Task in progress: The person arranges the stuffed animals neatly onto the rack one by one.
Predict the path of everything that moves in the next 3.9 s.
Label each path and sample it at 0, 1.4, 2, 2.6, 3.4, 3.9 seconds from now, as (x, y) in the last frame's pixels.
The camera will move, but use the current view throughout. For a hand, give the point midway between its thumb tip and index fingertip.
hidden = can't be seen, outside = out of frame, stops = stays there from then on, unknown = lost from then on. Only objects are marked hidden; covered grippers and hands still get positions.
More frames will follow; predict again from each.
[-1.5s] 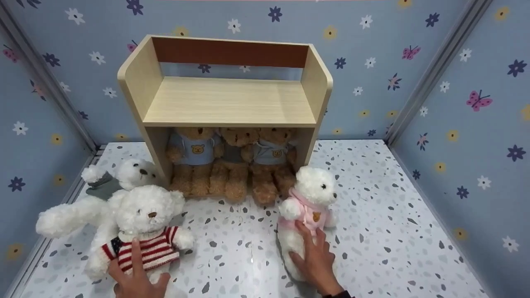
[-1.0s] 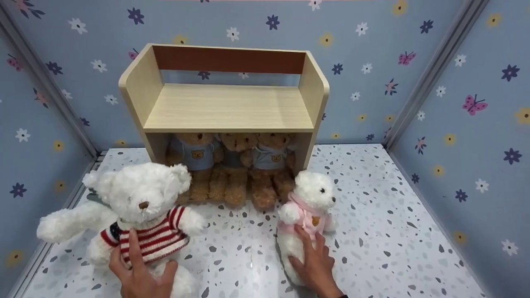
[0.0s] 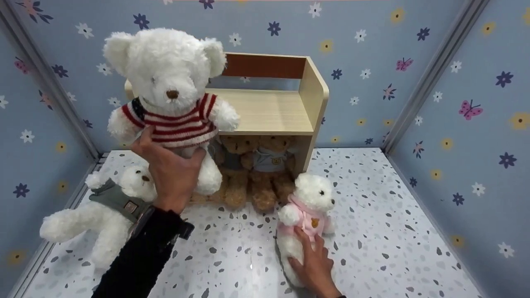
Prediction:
white teddy bear in red striped sweater: (172, 121) (182, 75) stops
left hand: (173, 131) (178, 89) (193, 97) (193, 97) (192, 103) (180, 145)

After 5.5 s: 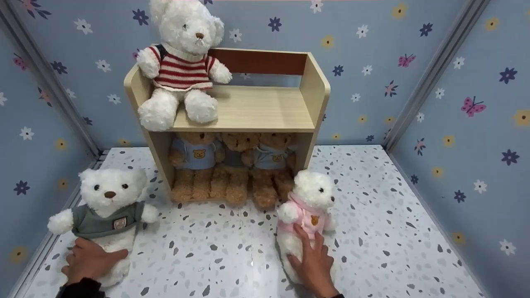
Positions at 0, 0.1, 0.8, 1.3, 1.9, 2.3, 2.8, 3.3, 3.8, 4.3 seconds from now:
white teddy bear in green sweater: hidden (111, 224) (161, 231) (169, 223) (175, 217) (173, 217) (173, 216) (175, 204) (203, 156) (224, 94)

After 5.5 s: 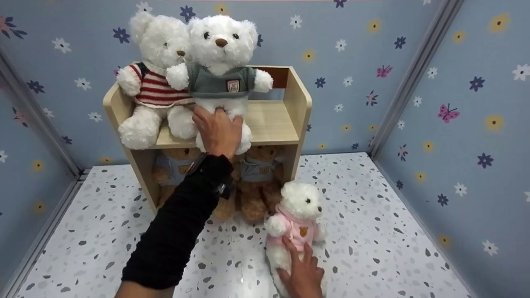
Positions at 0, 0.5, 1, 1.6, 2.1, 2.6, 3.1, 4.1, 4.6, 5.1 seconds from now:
left hand: (226, 114) (225, 107) (223, 107) (226, 108) (223, 111) (220, 110) (220, 120) (183, 181) (189, 201) (159, 142)

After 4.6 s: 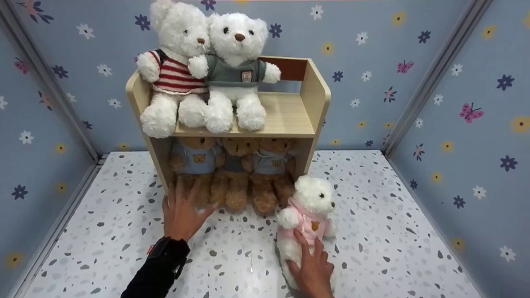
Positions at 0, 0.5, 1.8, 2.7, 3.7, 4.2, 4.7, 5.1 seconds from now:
white teddy bear in pink hoodie: (306, 225) (306, 225) (306, 225) (306, 225) (308, 227) (307, 226) (327, 174) (327, 131)
left hand: (202, 188) (177, 129) (188, 89) (205, 103) (205, 103) unknown
right hand: (286, 242) (286, 241) (285, 241) (284, 242) (299, 245) (308, 245) (322, 200) (317, 164)

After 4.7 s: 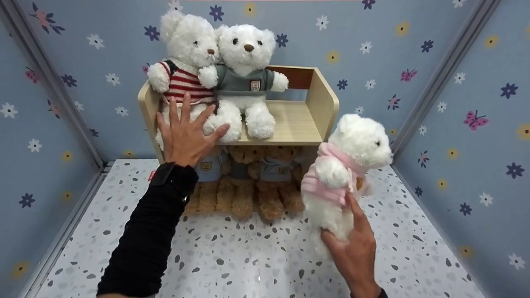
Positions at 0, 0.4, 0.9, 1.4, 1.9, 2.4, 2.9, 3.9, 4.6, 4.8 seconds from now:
white teddy bear in pink hoodie: (335, 182) (336, 140) (321, 90) (314, 81) (307, 75) (307, 79) (312, 78) (305, 79) stops
right hand: (332, 208) (327, 173) (308, 125) (294, 111) (288, 101) (290, 103) (291, 99) (283, 105) stops

